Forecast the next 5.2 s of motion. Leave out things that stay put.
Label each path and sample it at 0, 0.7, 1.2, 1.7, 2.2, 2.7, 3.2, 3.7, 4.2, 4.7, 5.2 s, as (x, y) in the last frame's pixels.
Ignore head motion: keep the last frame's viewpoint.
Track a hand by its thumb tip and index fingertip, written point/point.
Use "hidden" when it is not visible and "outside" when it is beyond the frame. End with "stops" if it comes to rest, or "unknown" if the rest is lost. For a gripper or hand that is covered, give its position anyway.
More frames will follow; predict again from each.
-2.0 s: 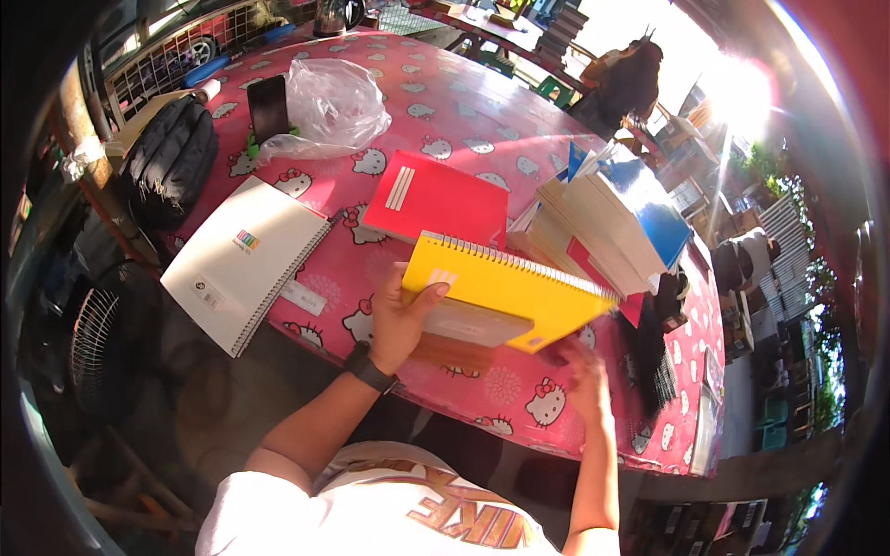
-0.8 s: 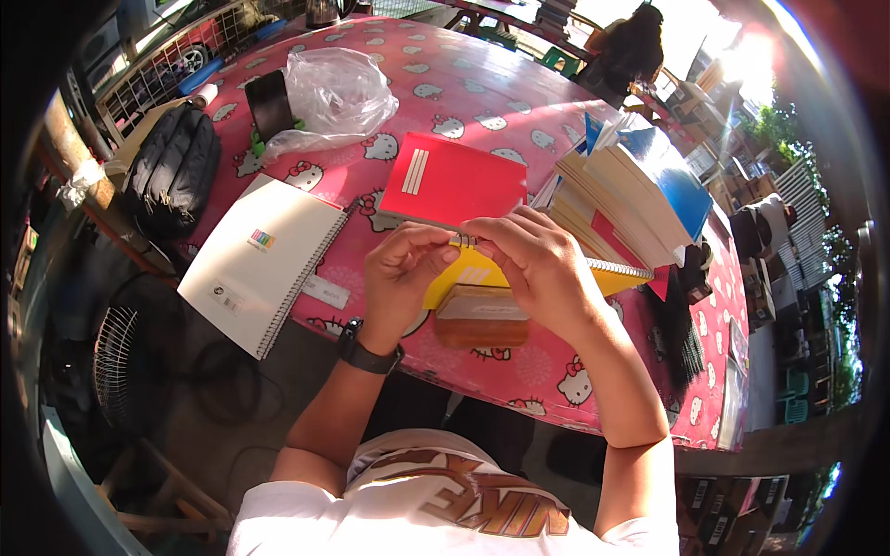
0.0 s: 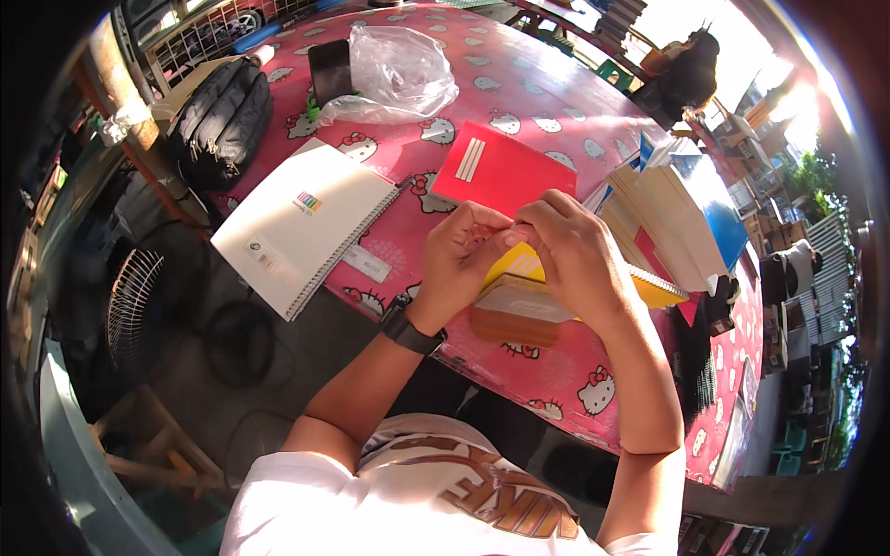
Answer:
yellow spiral notebook: (526, 264) (408, 108) (295, 226) (308, 223) (315, 219) stops
red notebook: (503, 172) (503, 172) (503, 172) (503, 172) (515, 185) (599, 200) (607, 240) (595, 241) (500, 261) (539, 273) (557, 263)
black spiral binding coil: hidden hidden hidden hidden hidden hidden hidden hidden hidden (691, 345) (676, 361)
left hand: (511, 236)/(508, 221) (425, 240)/(400, 175) (267, 190)/(277, 172) (293, 172)/(290, 148) (508, 228)/(524, 216) (537, 227)/(563, 210) (488, 209)/(487, 158) (548, 230)/(550, 189) (478, 189)/(484, 164) (520, 184)/(501, 131) (618, 349)/(621, 327)
right hand: (521, 236)/(531, 225) (468, 325)/(451, 205) (605, 303)/(618, 270) (607, 358)/(615, 341) (586, 393)/(595, 380) (651, 318)/(614, 303) (658, 328)/(670, 291) (634, 298)/(642, 282) (567, 358)/(572, 331) (680, 364)/(684, 360) (651, 380)/(659, 354)

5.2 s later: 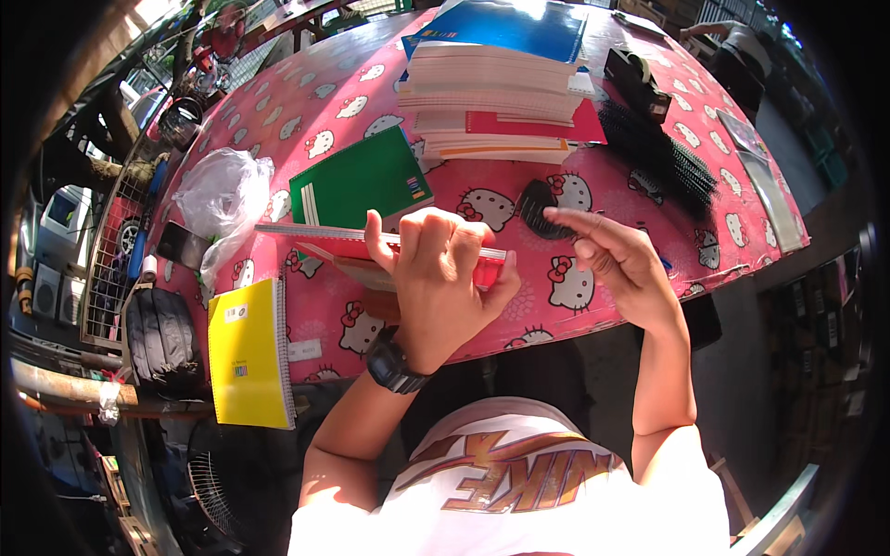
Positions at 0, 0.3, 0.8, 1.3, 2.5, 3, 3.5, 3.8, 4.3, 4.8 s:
red notebook: (364, 253) (365, 247) (360, 246) (340, 250) (338, 245) (321, 258) (311, 252) (314, 257) (327, 260) (366, 255)
black spiral binding coil: (615, 194) (578, 248) (571, 258) (566, 299) (570, 288) (550, 263) (538, 261) (523, 268) (498, 256) (471, 253)
black rubber pad: (541, 208) (541, 208) (541, 208) (541, 208) (569, 214) (537, 199) (500, 196) (511, 193) (461, 198) (403, 199)
left hand: (507, 256)/(483, 238) (504, 254)/(499, 223) (503, 259)/(501, 215) (492, 280)/(488, 268) (503, 263)/(500, 249) (479, 259)/(453, 244) (461, 254)/(418, 220) (458, 258)/(398, 193) (434, 245)/(360, 178) (338, 221)/(246, 202)
right hand: (578, 250)/(558, 219) (579, 257)/(570, 233) (570, 273)/(555, 250) (554, 263)/(530, 228) (565, 259)/(563, 207) (551, 212)/(539, 197) (506, 200)/(506, 200) (515, 173)/(480, 185) (453, 182)/(440, 185) (402, 181)/(401, 174)

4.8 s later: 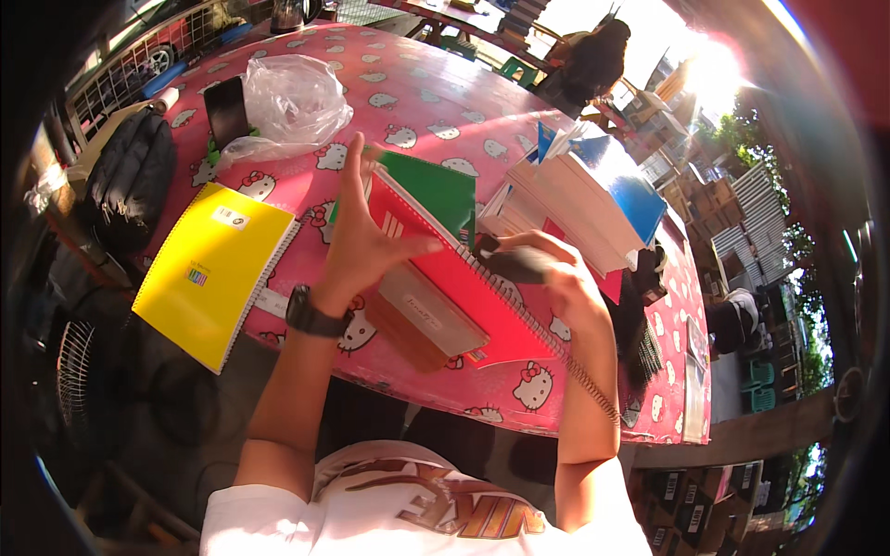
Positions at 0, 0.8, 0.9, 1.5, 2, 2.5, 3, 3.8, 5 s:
red notebook: (452, 278) (448, 280) (444, 283) (454, 279) (476, 286) (487, 297) (465, 289) (503, 293) (200, 138)
black spiral binding coil: (542, 334) (496, 297) (492, 297) (481, 278) (494, 261) (600, 302) (538, 282) (591, 273) hidden
black rubber pad: (515, 261) (477, 227) (503, 230) (457, 201) hidden hidden hidden hidden (547, 328)
left hand: (437, 230)/(388, 145) (405, 212)/(408, 203) (404, 210)/(405, 202) (403, 207)/(402, 175) (410, 274)/(407, 252) (413, 266)/(408, 240) (415, 266)/(415, 249) (408, 266)/(405, 254) (163, 222)/(151, 190)
right hand: (543, 256)/(515, 240) (498, 235)/(479, 222) (519, 233)/(478, 217) (479, 198)/(459, 197) (547, 332)/(563, 306) (457, 273)/(453, 238) (440, 266)/(438, 246) (418, 268)/(435, 248) (583, 179)/(582, 136)

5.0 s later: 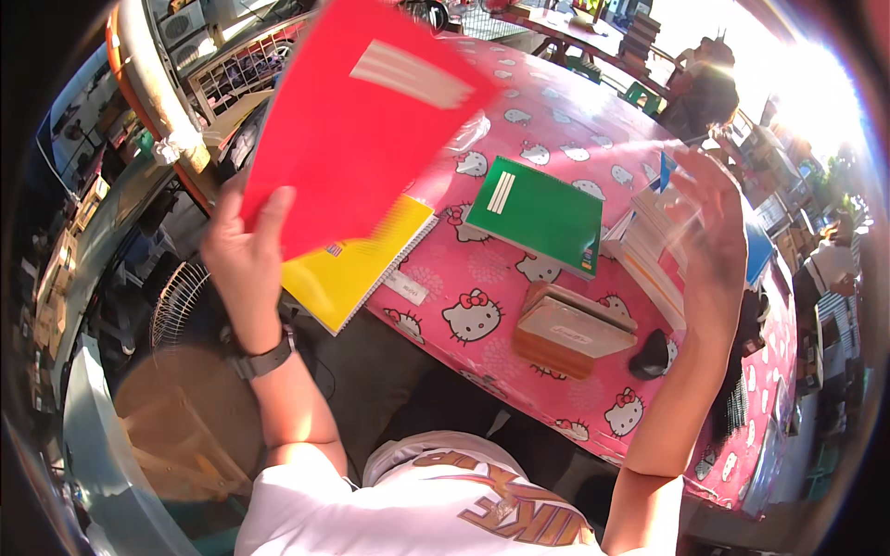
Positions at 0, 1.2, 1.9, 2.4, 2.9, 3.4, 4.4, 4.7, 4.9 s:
red notebook: (362, 125) (341, 264) (348, 239) stops
green notebook: (537, 215) (537, 215) (537, 215) (537, 215) (548, 215) (550, 216) (545, 209) (558, 203) (553, 220)
black spiral binding coil: hidden hidden (444, 235) (494, 243) stops
left hand: (315, 190)/(305, 162) (412, 270)/(373, 221) (396, 261)/(396, 226) (531, 256)/(544, 242) (536, 251)/(540, 245) (536, 251)/(551, 241) (533, 244)/(553, 236) (519, 145)/(530, 136) (546, 234)/(555, 211)
right hand: (690, 203)/(690, 163) (656, 347)/(653, 336) (651, 381)/(647, 374) (633, 406)/(633, 401) (618, 397)/(620, 392) (620, 395)/(621, 389) (620, 395)/(621, 390) (628, 392)/(629, 382) (632, 374)/(633, 364)

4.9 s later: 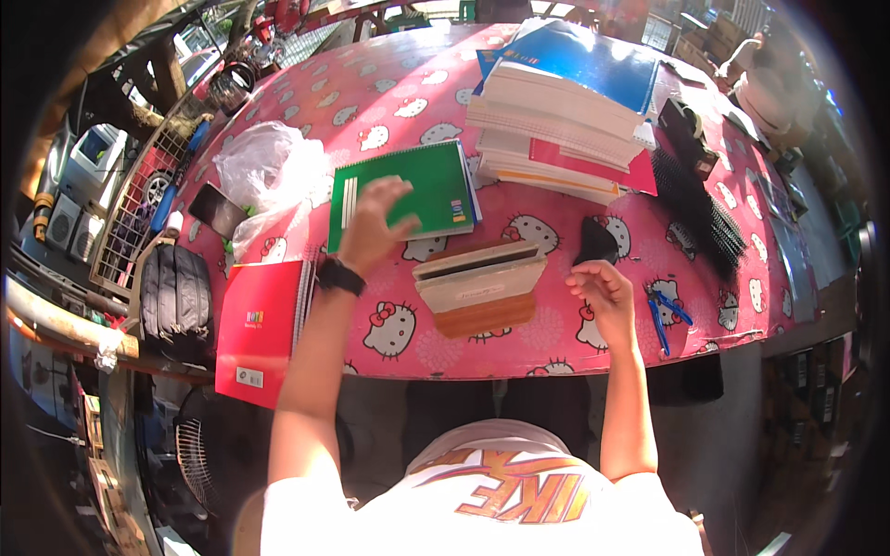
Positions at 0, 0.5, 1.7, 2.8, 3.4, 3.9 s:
green notebook: (406, 195) (394, 187) (477, 186) (462, 270) (428, 287) (442, 268)
left hand: (407, 211)/(402, 185) (408, 217)/(406, 206) (350, 225)/(321, 198) (321, 232)/(342, 201) (319, 205)/(337, 192) (557, 367)/(533, 253)
right hand: (581, 283)/(575, 272) (567, 271)/(562, 265) (583, 221)/(580, 204) (554, 303)/(555, 271) (660, 239)/(644, 235) (704, 236)/(707, 209)

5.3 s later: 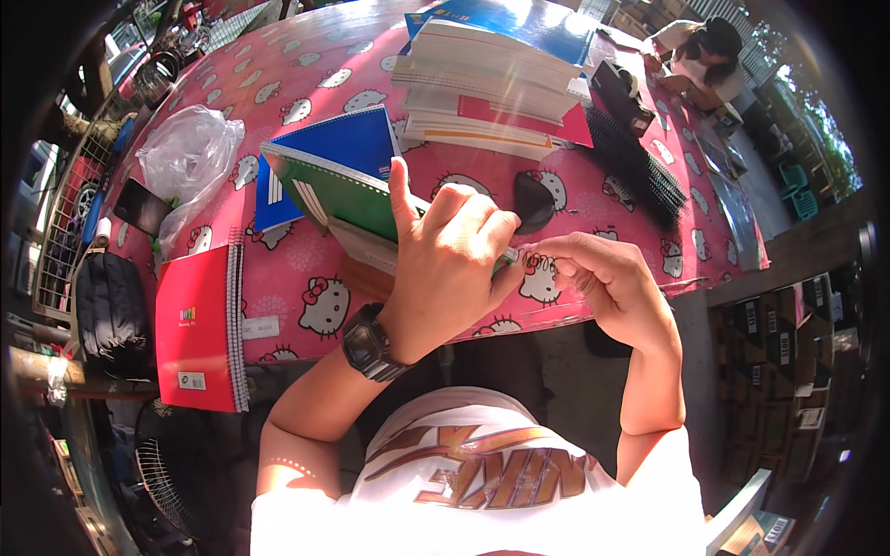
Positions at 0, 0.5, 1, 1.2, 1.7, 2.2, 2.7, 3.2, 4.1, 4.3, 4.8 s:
green notebook: (359, 206) (358, 204) (357, 202) (357, 204) (355, 207) (351, 206) (339, 208) (397, 228) (408, 232) (402, 226) (383, 230)
black spiral binding coil: (545, 259) (574, 253) (566, 255) (561, 267) (573, 290) (570, 293) (563, 273) (561, 248) (538, 228) (529, 218) (453, 200)
black rubber pad: (533, 202) (533, 202) (533, 202) (533, 202) (524, 207) (538, 197) (521, 212) (523, 173) (485, 163) (454, 171) (429, 146)
left hand: (517, 257)/(510, 222) (499, 234)/(495, 223) (506, 235)/(504, 224) (515, 264)/(515, 241) (514, 268)/(506, 246) (506, 262)/(486, 227) (488, 257)/(450, 230) (455, 226)/(404, 208) (435, 222)/(387, 203) (422, 218)/(378, 196) (383, 207)/(301, 137)
right hand: (568, 270)/(542, 245) (557, 263)/(569, 240) (556, 263)/(556, 223) (553, 271)/(550, 210) (528, 240)/(521, 191) (557, 206)/(523, 203) (540, 214)/(515, 214) (544, 172)/(514, 173) (489, 166)/(472, 173) (489, 160)/(456, 162) (444, 159)/(433, 160)

